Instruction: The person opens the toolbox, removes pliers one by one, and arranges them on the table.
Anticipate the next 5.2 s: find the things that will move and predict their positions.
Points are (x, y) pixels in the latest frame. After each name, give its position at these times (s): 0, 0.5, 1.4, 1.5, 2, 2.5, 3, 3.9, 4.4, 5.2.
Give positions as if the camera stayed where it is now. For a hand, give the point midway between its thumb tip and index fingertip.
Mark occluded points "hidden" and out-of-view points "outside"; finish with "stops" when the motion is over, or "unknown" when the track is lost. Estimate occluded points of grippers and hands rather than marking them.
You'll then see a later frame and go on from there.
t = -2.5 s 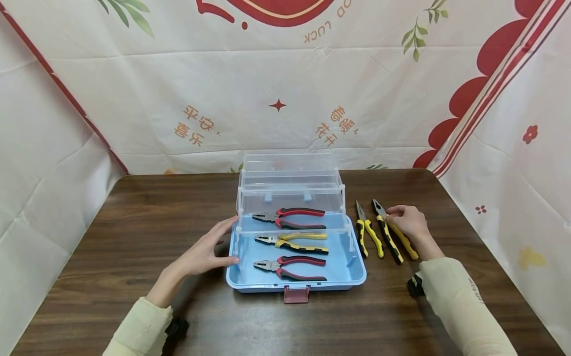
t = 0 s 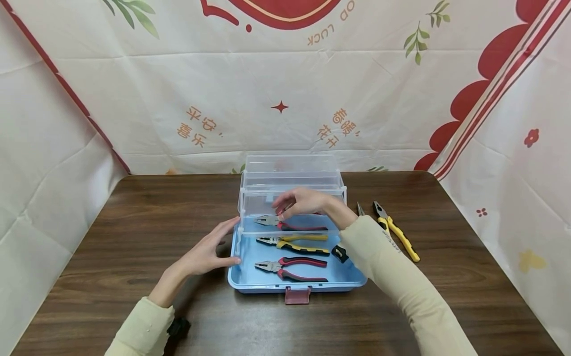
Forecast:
red and black pliers: (288, 222) (287, 224) (287, 225) (287, 225) (290, 211) (309, 196) (349, 193) (411, 211) (419, 222) (414, 224)
right hand: (284, 213) (282, 219) (283, 226) (284, 225) (286, 210) (306, 193) (346, 186) (409, 200) (419, 211) (415, 215)

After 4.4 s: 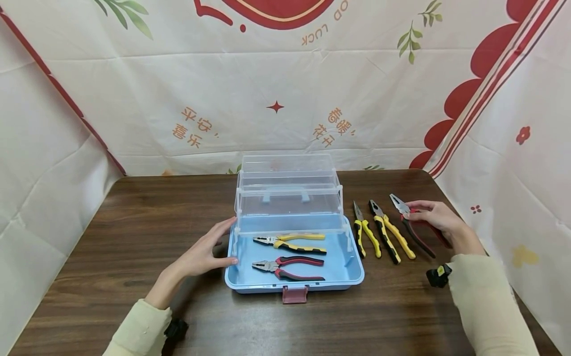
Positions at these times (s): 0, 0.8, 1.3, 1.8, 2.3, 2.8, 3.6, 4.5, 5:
right hand: (414, 209) (411, 213) (413, 215) (412, 206) (374, 178) (324, 187) (274, 238) (276, 268) (283, 266)

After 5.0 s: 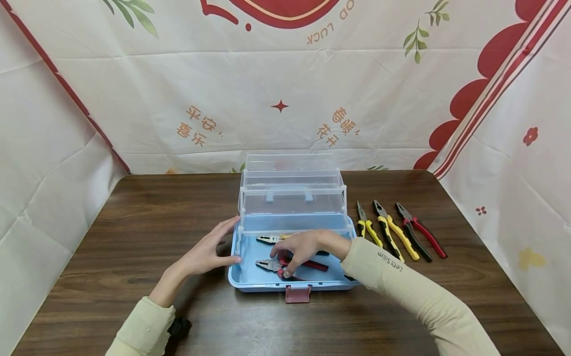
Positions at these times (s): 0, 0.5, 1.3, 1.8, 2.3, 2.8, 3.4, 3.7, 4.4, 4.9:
red and black pliers: (291, 268) (293, 274) (293, 274) (293, 273) (293, 272) (292, 272) (291, 272) (290, 272) (292, 255) (315, 230)
right hand: (286, 265) (287, 271) (287, 274) (289, 277) (289, 278) (289, 276) (287, 275) (286, 274) (290, 250) (316, 220)

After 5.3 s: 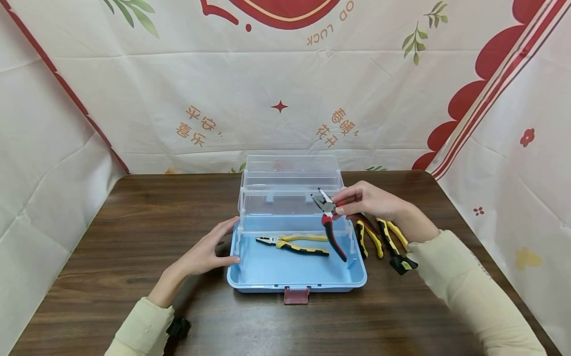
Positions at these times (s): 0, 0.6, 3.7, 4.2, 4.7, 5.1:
red and black pliers: (340, 220) (381, 214) hidden hidden hidden (435, 226)
right hand: (343, 208) (390, 199) unknown

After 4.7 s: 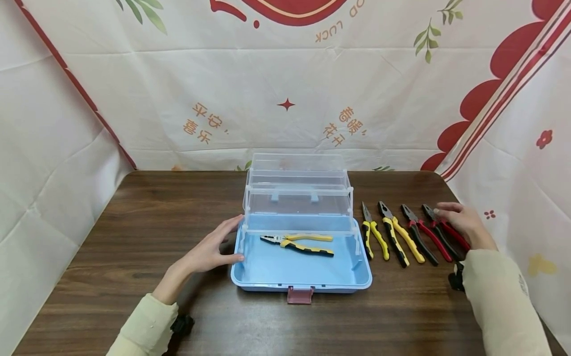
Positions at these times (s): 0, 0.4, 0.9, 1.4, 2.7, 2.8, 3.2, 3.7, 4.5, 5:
yellow and black combination pliers: (295, 243) (295, 243) (295, 243) (295, 243) (295, 243) (295, 244) (295, 246) (293, 255) (294, 262) (296, 263)

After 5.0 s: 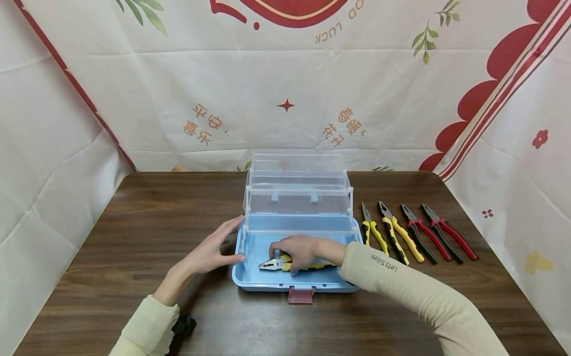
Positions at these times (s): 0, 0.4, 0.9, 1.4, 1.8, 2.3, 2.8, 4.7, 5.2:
yellow and black combination pliers: (296, 263) (297, 267) (296, 269) (302, 255) (323, 241) (378, 226) (431, 225) hidden hidden
right hand: (289, 266) (290, 270) (290, 273) (295, 258) (315, 240) (369, 222) (419, 218) unknown

